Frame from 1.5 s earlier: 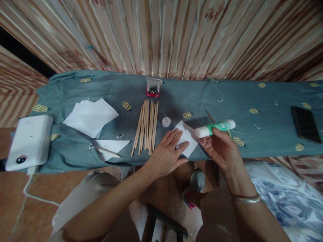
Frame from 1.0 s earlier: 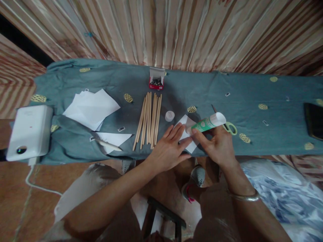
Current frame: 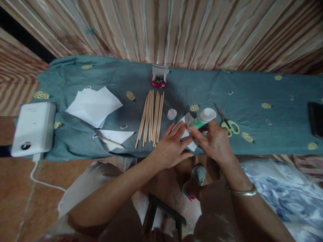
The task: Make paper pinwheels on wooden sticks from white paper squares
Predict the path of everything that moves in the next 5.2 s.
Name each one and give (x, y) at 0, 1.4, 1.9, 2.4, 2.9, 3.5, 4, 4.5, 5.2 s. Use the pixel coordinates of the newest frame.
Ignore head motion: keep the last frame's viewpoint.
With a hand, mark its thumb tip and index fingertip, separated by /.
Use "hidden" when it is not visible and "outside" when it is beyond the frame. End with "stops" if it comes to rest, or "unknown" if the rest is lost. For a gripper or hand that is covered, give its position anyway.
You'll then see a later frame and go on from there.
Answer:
right hand: (189, 128)/(196, 125) (191, 133)/(196, 133) (191, 133)/(198, 133) (190, 130)/(197, 128) (189, 129)/(193, 125) (190, 132)/(193, 128) (192, 132)/(197, 132) (192, 129)/(197, 130) (190, 128)/(194, 127)

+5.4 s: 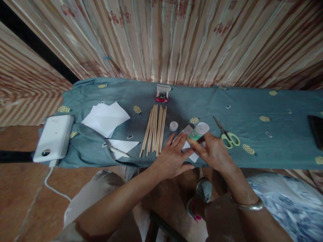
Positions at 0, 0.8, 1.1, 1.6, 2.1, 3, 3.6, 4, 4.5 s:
green and white glue tube: (198, 132) (230, 130) (231, 129) (224, 132) (213, 128) (207, 131) (185, 136) (144, 116) (138, 122)
small white glue cap: (174, 126) (174, 126) (174, 126) (175, 126) (185, 126) (185, 130) (166, 137) (129, 126) (129, 131)
left hand: (193, 168)/(193, 151) (194, 170)/(197, 148) (198, 167)/(194, 140) (172, 129)/(178, 120) (187, 134)/(184, 123) (188, 138)/(185, 126) (175, 145)/(173, 133) (141, 124)/(139, 119) (174, 151)/(178, 146)
right hand: (190, 140)/(195, 138) (218, 133)/(220, 133) (233, 126)/(226, 129) (228, 130)/(225, 131) (229, 125)/(223, 126) (222, 130)/(215, 130) (192, 137)/(189, 135) (191, 129)/(189, 123) (200, 150)/(192, 143)

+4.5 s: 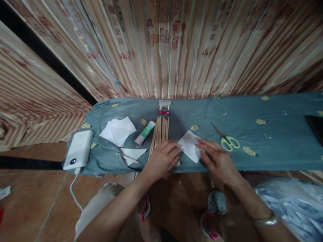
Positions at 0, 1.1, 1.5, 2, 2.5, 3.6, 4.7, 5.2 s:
white paper pinwheel square with diagonal cuts: (191, 146) (193, 152) (193, 154) (194, 154) (194, 154) (193, 154) (194, 153) (191, 149)
left hand: (178, 155)/(181, 150) (193, 161)/(191, 160) (194, 162)/(195, 160) (193, 163)/(195, 162) (193, 161)/(195, 160) (192, 160)/(194, 160) (191, 160)/(192, 160) (187, 155)/(190, 152)
right hand: (201, 153)/(194, 147) (196, 160)/(193, 160) (196, 162)/(194, 162) (198, 160)/(198, 162) (198, 160)/(199, 163) (198, 160)/(194, 155) (207, 157)/(202, 145) (203, 162)/(200, 151)

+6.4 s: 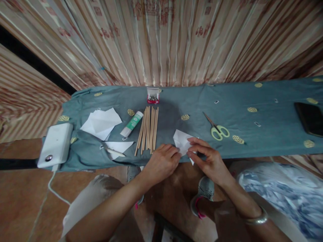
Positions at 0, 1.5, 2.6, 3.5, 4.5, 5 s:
left hand: (180, 158)/(179, 158) (182, 158)/(186, 156) (182, 158)/(183, 156) (180, 151)/(182, 147) (181, 157)/(179, 159) (182, 157)/(184, 153)
right hand: (189, 153)/(188, 154) (189, 151)/(187, 149) (190, 155)/(182, 147) (195, 152)/(188, 147) (191, 154)/(189, 154) (188, 148)/(186, 149)

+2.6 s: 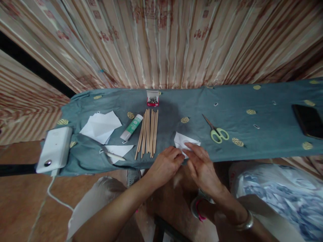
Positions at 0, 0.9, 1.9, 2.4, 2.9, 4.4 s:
left hand: (182, 162)/(183, 159) (180, 155)/(182, 151) (181, 160)/(180, 162) (182, 160)/(184, 156) (181, 160)/(182, 159) (182, 160)/(182, 160)
right hand: (190, 158)/(182, 150) (195, 156)/(188, 150) (191, 157)/(189, 157) (188, 151)/(186, 152) (186, 150)/(185, 151) (189, 153)/(182, 149)

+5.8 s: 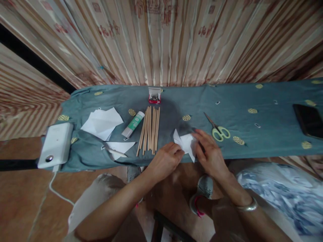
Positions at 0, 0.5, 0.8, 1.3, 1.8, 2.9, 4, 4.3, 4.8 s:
left hand: (182, 156)/(183, 156) (180, 149)/(182, 146) (184, 158)/(184, 156) (183, 157)/(181, 157) (184, 158)/(183, 157) (183, 159)/(187, 158) (183, 159)/(185, 158) stops
right hand: (196, 144)/(190, 135) (196, 145)/(194, 140) (196, 147)/(194, 144) (195, 156)/(193, 154) (190, 152)/(189, 152) (188, 151)/(188, 148) (188, 150)/(185, 146) (188, 151)/(184, 146) (191, 155)/(180, 147)

